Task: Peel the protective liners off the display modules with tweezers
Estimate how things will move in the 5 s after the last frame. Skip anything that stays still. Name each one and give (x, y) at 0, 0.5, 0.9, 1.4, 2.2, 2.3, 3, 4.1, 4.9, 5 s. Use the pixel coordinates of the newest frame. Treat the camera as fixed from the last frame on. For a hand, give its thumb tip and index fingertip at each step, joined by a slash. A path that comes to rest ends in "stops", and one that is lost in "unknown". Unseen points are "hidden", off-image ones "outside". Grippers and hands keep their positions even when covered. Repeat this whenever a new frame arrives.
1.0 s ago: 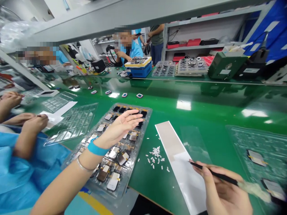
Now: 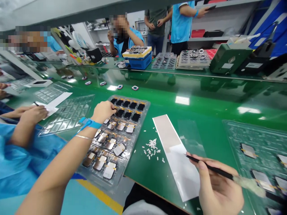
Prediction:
black tweezers with taped handle: (231, 177) (225, 170) (180, 191) (168, 174) (184, 146) (184, 146) (185, 150) (205, 146) (190, 144) (192, 144)
display module with orange flex cable: (113, 110) (134, 122) (169, 160) (162, 154) (161, 151) (160, 151) (164, 151) (169, 156) (165, 157) (166, 157)
left hand: (117, 111)/(116, 110) (131, 124)/(132, 128) (167, 159)/(170, 161) (167, 155)/(169, 157) (161, 151)/(159, 152) (161, 151)/(159, 151) (161, 151)/(161, 153) (169, 162)/(172, 161) (169, 170)/(177, 165) (169, 169)/(179, 163)
right hand: (198, 162)/(206, 165) (204, 163)/(198, 163) (176, 163)/(171, 160) (174, 153)/(167, 151) (163, 150)/(165, 155) (164, 151)/(166, 156) (167, 151)/(169, 157) (196, 141)/(187, 147) (176, 143)/(178, 147) (178, 143)/(181, 147)

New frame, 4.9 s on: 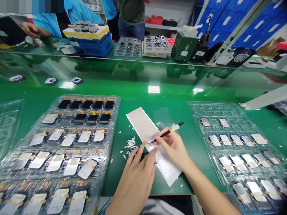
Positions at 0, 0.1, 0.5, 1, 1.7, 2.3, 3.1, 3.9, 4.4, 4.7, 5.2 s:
black tweezers with taped handle: (167, 133) (169, 132) (202, 137) (194, 145) (189, 149) (190, 149) (186, 147) (205, 153) (200, 153) (206, 154) (207, 153)
display module with orange flex cable: (146, 158) (146, 157) (148, 151) (150, 150) (150, 150) (150, 150) (149, 151) (60, 116) (64, 117) stops
left hand: (152, 164)/(159, 156) (152, 164)/(160, 154) (150, 145)/(148, 146) (156, 146)/(150, 145) (147, 146)/(148, 146) (147, 146)/(148, 147) (147, 145)/(146, 148) (66, 107)/(63, 110) (79, 107)/(83, 96) (108, 122)/(107, 110) (123, 133)/(127, 122)
right hand: (155, 136)/(157, 139) (156, 136)/(160, 138) (188, 133)/(190, 135) (178, 140)/(182, 141) (170, 144)/(176, 147) (171, 144)/(176, 147) (168, 144)/(172, 145) (190, 145)/(189, 146) (182, 145)/(185, 147) (181, 146)/(189, 151) (181, 147)/(188, 150)

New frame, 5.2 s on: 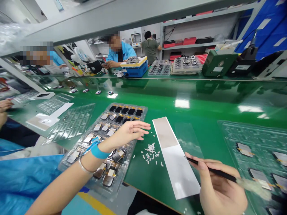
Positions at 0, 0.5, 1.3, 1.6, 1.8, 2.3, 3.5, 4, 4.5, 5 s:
black tweezers with taped handle: (230, 177) (231, 178) (225, 176) (219, 169) (188, 188) (175, 183) (180, 149) (180, 151) (179, 151) (201, 140)
display module with orange flex cable: (119, 119) (119, 119) (119, 119) (139, 140) (160, 166) (165, 162) (160, 160) (161, 160) (161, 160) (178, 166)
white backing sheet with beige stickers: (173, 155) (173, 155) (173, 155) (173, 155) (173, 155) (173, 155) (173, 155) (173, 155) (173, 155) (172, 149)
left hand: (146, 135)/(150, 128) (140, 124)/(139, 126) (123, 116)/(121, 115) (137, 136)/(141, 138) (163, 171)/(165, 176) (169, 161)/(172, 164) (162, 157)/(161, 160) (163, 158)/(161, 158) (164, 158)/(161, 158) (178, 167)/(183, 164)
right hand: (198, 161)/(206, 168) (198, 161)/(206, 167) (196, 160)/(205, 167) (200, 162)/(194, 159) (177, 170)/(172, 165) (177, 161)/(170, 158) (164, 154)/(165, 162) (164, 154)/(166, 161) (165, 155)/(167, 162) (188, 137)/(188, 142)

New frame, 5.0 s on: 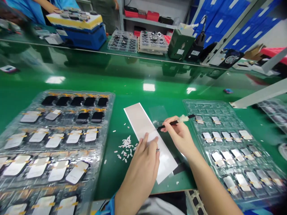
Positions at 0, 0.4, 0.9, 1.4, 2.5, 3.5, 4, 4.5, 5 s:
black tweezers with taped handle: (176, 122) (174, 123) (179, 121) (196, 144) (195, 145) (191, 148) (193, 147) (202, 147) (169, 188)
display module with orange flex cable: (156, 150) (157, 150) (156, 147) (153, 148) (154, 148) (53, 117) (57, 117) (61, 117) (65, 117)
display module with orange flex cable: (83, 117) (83, 117) (83, 117) (83, 117) (83, 117) (83, 117) (83, 117) (80, 115) (142, 160)
white backing sheet with beige stickers: (149, 136) (148, 136) (148, 136) (149, 142) stops
left hand: (157, 152)/(162, 148) (156, 151)/(161, 143) (155, 149)/(160, 147) (148, 140)/(148, 141) (150, 141)/(151, 143) (58, 116)/(60, 120) (85, 112)/(80, 114) (85, 112)/(81, 115) (141, 159)/(144, 162)
right hand: (165, 122)/(165, 125) (161, 125)/(164, 125) (169, 121)/(174, 121) (179, 141)/(185, 143) (177, 143)/(182, 144) (179, 145)/(188, 145) (178, 145)/(185, 146) (181, 144)/(185, 142) (158, 158)/(153, 162)

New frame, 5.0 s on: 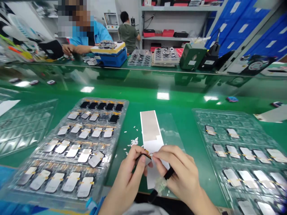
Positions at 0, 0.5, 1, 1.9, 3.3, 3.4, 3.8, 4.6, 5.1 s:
black tweezers with taped handle: (163, 182) (152, 170) (153, 141) (171, 147) (171, 148) (172, 147) (183, 156) (160, 174) (159, 178)
display module with orange flex cable: (144, 156) (145, 152) (151, 163) (149, 158) (150, 153) (151, 153) (144, 148) (148, 152) (149, 153)
left hand: (144, 156)/(147, 160) (147, 151)/(150, 152) (154, 164)/(156, 165) (153, 155)/(150, 156) (154, 151)/(151, 152) (151, 151)/(150, 150) (153, 152)/(141, 138) (157, 161)/(149, 140) (155, 163)/(151, 144)
right hand: (157, 156)/(152, 158) (155, 150)/(149, 146) (153, 142)/(151, 146) (153, 153)/(155, 163) (153, 148)/(157, 156) (155, 148)/(155, 153) (163, 149)/(170, 153) (160, 156)/(154, 155) (159, 156)/(154, 157)

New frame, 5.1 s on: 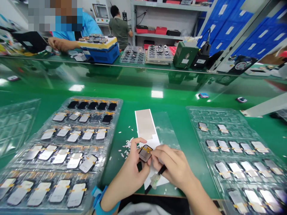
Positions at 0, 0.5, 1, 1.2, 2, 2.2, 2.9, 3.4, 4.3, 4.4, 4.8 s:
black tweezers with taped handle: (156, 178) (163, 179) (180, 157) (173, 150) (173, 150) (172, 149) (171, 144) (172, 129) (185, 151) (183, 153) (185, 153)
display module with orange flex cable: (145, 153) (145, 153) (145, 155) (148, 158) (147, 157) (148, 157) (149, 156) (149, 152) (144, 147) (147, 148) (151, 150)
left hand: (152, 163)/(147, 144) (143, 148)/(145, 148) (144, 149)/(145, 153) (148, 155)/(147, 157) (148, 155)/(148, 156) (149, 155)/(149, 155) (151, 156)/(150, 154) (150, 154)/(153, 154) (144, 143)/(144, 144) (144, 142)/(145, 144) (147, 142)/(148, 144)
right hand: (156, 156)/(150, 157) (156, 162)/(153, 158) (161, 148)/(160, 152) (154, 153)/(154, 159) (152, 154)/(153, 159) (152, 155)/(153, 159) (149, 155)/(154, 159) (162, 129)/(162, 132) (172, 147)/(176, 148) (169, 149)/(173, 151) (171, 148)/(174, 151)

